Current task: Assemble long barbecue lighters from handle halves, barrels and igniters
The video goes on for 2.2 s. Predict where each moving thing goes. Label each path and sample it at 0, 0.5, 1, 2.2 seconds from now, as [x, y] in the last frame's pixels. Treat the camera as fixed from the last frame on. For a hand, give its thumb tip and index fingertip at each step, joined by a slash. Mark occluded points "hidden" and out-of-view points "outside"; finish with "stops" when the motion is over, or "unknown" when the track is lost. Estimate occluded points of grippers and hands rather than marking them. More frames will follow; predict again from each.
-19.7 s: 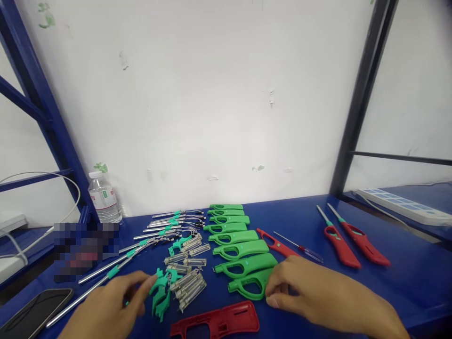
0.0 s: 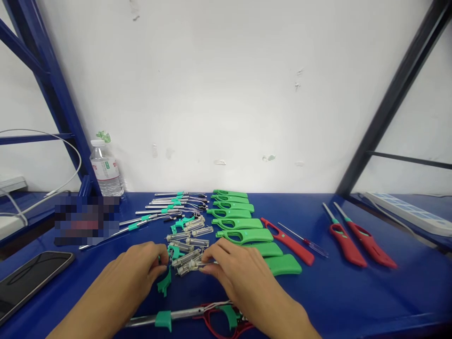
clear lighter fuel tank: [195, 266] [195, 265] [201, 254] [207, 262]
right hand: [204, 267]/[203, 265] [205, 266]/[204, 265] [206, 259]/[200, 254] [203, 259]/[190, 262]

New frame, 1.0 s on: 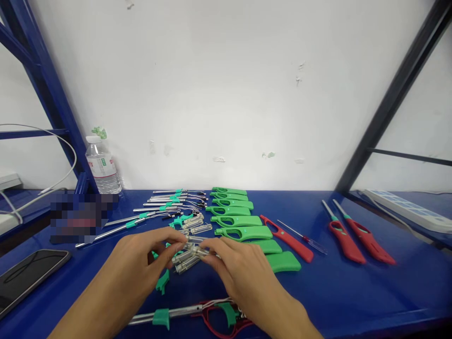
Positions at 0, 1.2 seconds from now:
clear lighter fuel tank: [200, 251] [205, 260]
right hand: [205, 257]/[199, 251] [201, 257]/[188, 260]

